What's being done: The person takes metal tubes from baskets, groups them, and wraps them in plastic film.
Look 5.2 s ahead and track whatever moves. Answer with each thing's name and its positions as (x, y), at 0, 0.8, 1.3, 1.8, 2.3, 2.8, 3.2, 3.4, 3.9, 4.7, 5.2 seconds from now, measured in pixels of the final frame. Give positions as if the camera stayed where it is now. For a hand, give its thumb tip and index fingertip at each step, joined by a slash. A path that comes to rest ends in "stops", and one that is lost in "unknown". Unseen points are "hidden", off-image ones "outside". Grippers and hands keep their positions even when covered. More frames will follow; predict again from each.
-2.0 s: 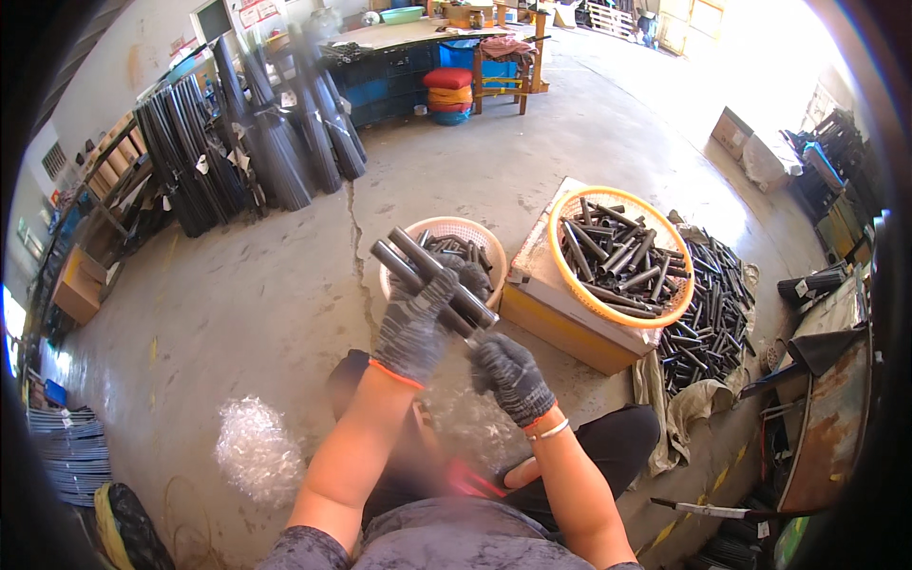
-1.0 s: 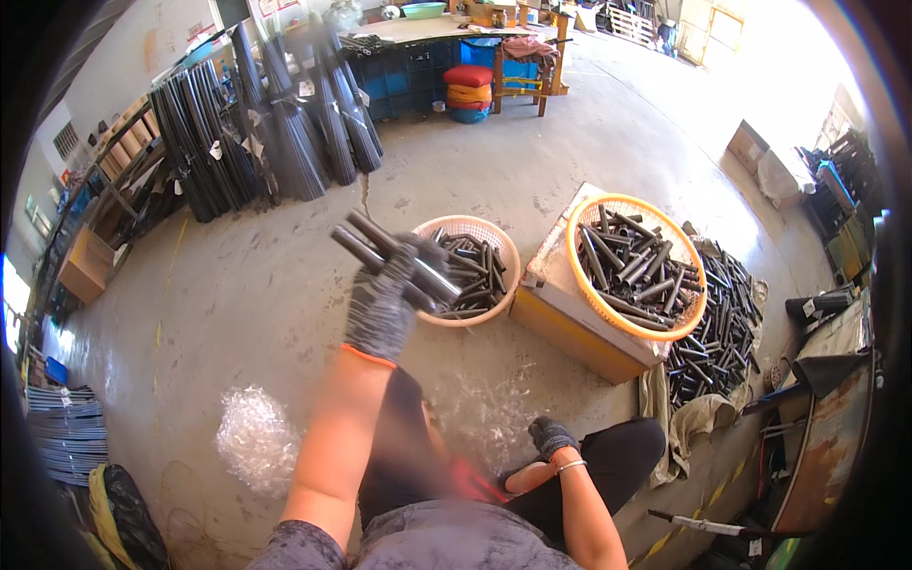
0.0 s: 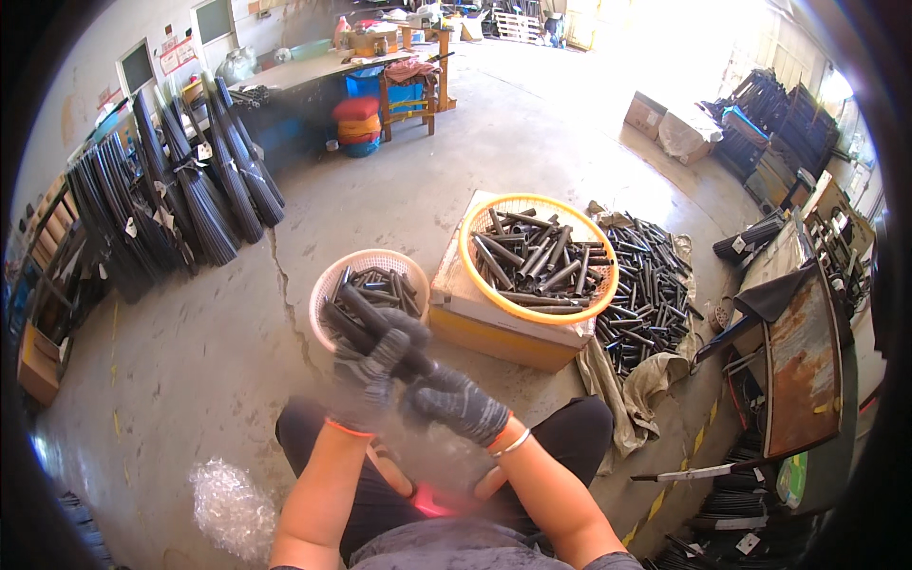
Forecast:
bunch of black metal tubes: (376, 333) (370, 327) (357, 327) (318, 304) (364, 316) (325, 313) (402, 355) (410, 368) (411, 369) (372, 342) (382, 349)
left hand: (402, 331)/(409, 325) (387, 325)/(395, 317) (378, 326)/(387, 320) (320, 292)/(338, 284) (373, 304)/(383, 293) (352, 310)/(359, 307) (437, 359)/(434, 339) (444, 371)/(440, 351) (444, 374)/(439, 354) (386, 328)/(394, 317) (409, 349)/(413, 328)
right hand: (420, 394)/(400, 372) (423, 393)/(416, 386) (450, 394)/(450, 366) (466, 420)/(467, 412) (407, 381)/(409, 339) (469, 424)/(474, 397) (437, 387)/(424, 369) (436, 389)/(425, 379) (454, 386)/(446, 391) (463, 399)/(464, 387) (457, 363)/(452, 370)

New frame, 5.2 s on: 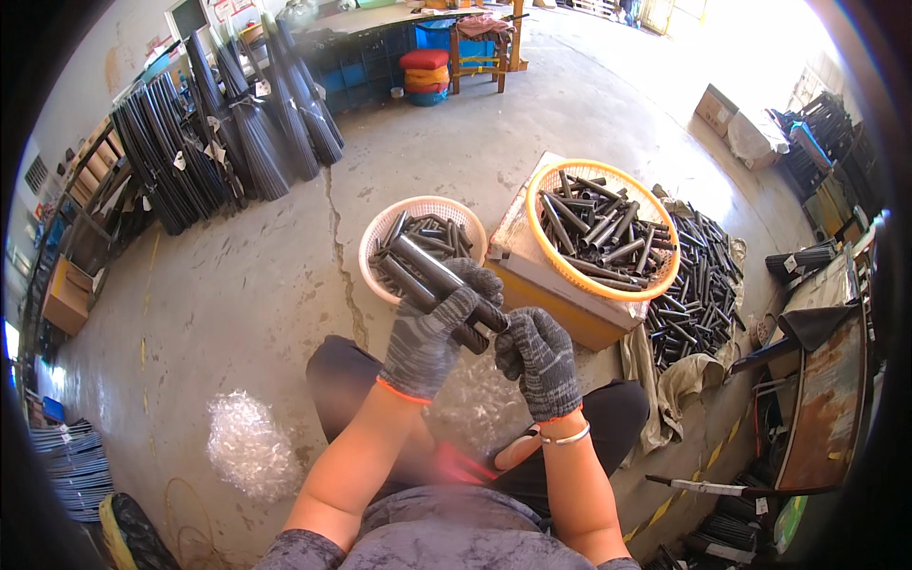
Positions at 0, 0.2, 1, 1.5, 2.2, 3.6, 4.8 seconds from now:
bunch of black metal tubes: (442, 292) (444, 297) (444, 303) (428, 322) (429, 339) (465, 380) (386, 310)
left hand: (471, 296)/(478, 274) (478, 308)/(482, 283) (463, 304)/(473, 292) (435, 319)/(441, 309) (447, 341)/(442, 332) (487, 395)/(497, 376) (394, 300)/(398, 282)
right hand: (517, 320)/(509, 327) (508, 325)/(506, 338) (506, 358)/(504, 346) (607, 339)/(624, 322) (630, 302)/(629, 302) (493, 385)/(496, 387) (584, 361)/(588, 362)

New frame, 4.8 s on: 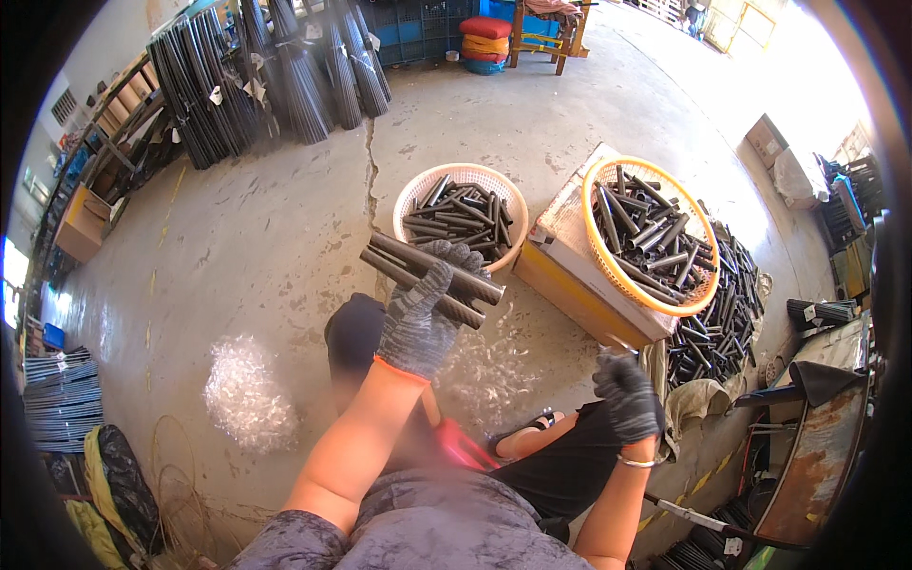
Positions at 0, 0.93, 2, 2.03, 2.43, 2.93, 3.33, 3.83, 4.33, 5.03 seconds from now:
bunch of black metal tubes: (430, 279) (464, 317) (451, 324) (456, 338) (447, 248) hidden hidden hidden hidden hidden
small metal blade: (617, 346) (536, 323) (538, 366) (542, 373) (547, 380) (632, 332) hidden hidden hidden hidden
left hand: (443, 271)/(448, 250) (512, 348)/(522, 315) (460, 314)/(464, 308) (462, 320)/(466, 317) (443, 258)/(445, 264) (402, 289)/(420, 282) (442, 339)/(449, 330) (467, 339)/(476, 332) (454, 344)/(469, 335) (444, 347)/(464, 339)
right hand: (614, 366)/(619, 368) (530, 333)/(537, 343) (534, 373)/(539, 381) (534, 377)/(539, 384) (554, 384)/(553, 387) (630, 338)/(630, 348) (666, 312)/(659, 315) (631, 297)/(634, 276) (640, 258)/(635, 255) (627, 263)/(629, 259)

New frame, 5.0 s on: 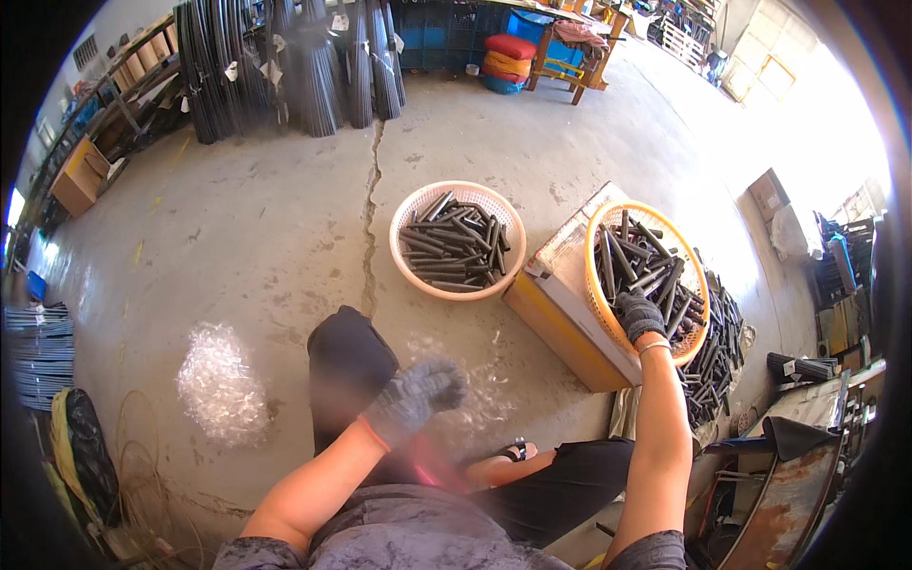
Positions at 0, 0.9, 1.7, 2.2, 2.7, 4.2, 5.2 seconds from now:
bunch of black metal tubes: (641, 285) (530, 402) (498, 426) (496, 434) (470, 428) (427, 409) (437, 422)
clear plastic film strip: hidden hidden hidden (551, 386) (571, 380) hidden hidden
left hand: (431, 374)/(452, 368) (524, 397)/(529, 352) (524, 434)/(540, 390) (514, 445)/(532, 390) (480, 446)/(500, 398) (451, 381)/(465, 368) (460, 388)/(477, 376)
right hand: (620, 308)/(622, 304) (581, 357)/(573, 341) (530, 378)/(529, 369) (580, 353)/(579, 351) (638, 366)/(638, 364) (505, 392)/(509, 379) (493, 392)/(477, 377)

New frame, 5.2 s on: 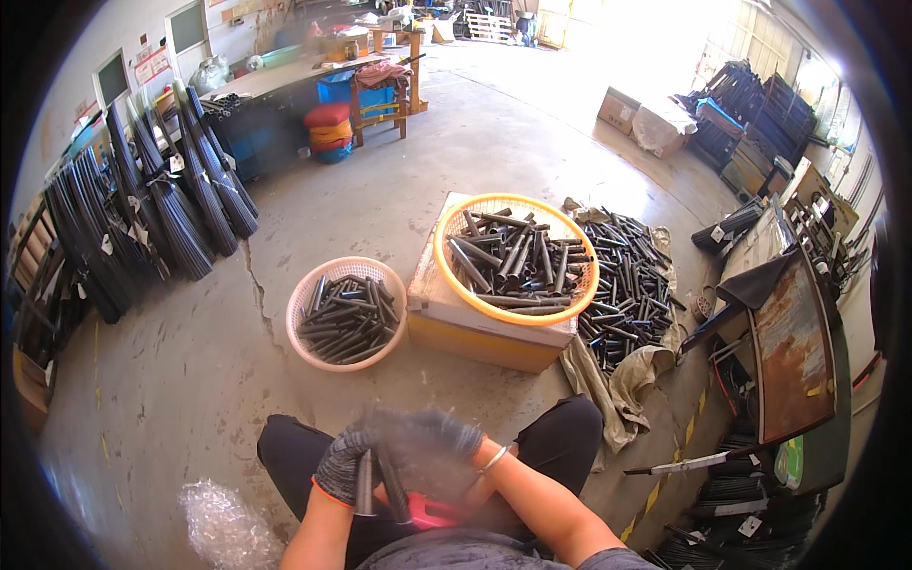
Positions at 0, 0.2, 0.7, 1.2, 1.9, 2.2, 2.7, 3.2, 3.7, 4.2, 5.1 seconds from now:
bunch of black metal tubes: (376, 470) (384, 464) (378, 461) (383, 449) (370, 448) (360, 444) (348, 442) (353, 437) (361, 436) (367, 430) (321, 431)
left hand: (375, 434)/(391, 418) (373, 440)/(386, 425) (373, 440)/(386, 421) (379, 430)/(397, 412) (375, 434)/(394, 412) (363, 432)/(380, 412) (353, 432)/(371, 410) (356, 432)/(375, 410) (363, 434)/(381, 413) (372, 433)/(393, 412) (333, 444)/(352, 417)
right hand: (418, 424)/(402, 419) (453, 426)/(457, 421) (412, 421)/(410, 409) (411, 424)/(397, 412) (427, 421)/(424, 424) (456, 408)/(457, 404) (474, 425)/(479, 415) (457, 432)/(458, 428) (424, 418)/(420, 423) (405, 411)/(395, 406) (472, 423)/(478, 413)

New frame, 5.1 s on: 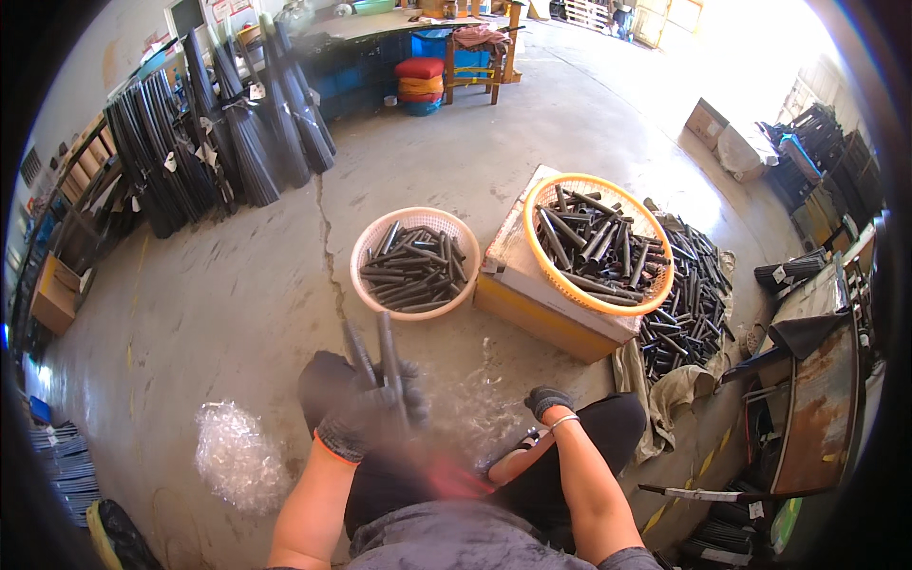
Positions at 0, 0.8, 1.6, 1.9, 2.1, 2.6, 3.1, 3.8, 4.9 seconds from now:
bunch of black metal tubes: (380, 375) (416, 374) (410, 363) (391, 366) (421, 363) (394, 354) (390, 353) (381, 368) (390, 377)
left hand: (393, 390)/(415, 366) (418, 393)/(433, 375) (419, 394)/(432, 373) (398, 397)/(415, 377) (426, 403)/(435, 381) (410, 394)/(431, 371) (408, 392)/(429, 369) (394, 404)/(418, 388) (408, 434)/(427, 413)
right hand: (516, 398)/(523, 389) (483, 372)/(474, 354) (454, 379)/(442, 373) (505, 398)/(510, 390) (462, 377)/(448, 349) (509, 378)/(513, 369) (521, 392)/(530, 393) (529, 384)/(537, 382) (463, 406)/(458, 397)

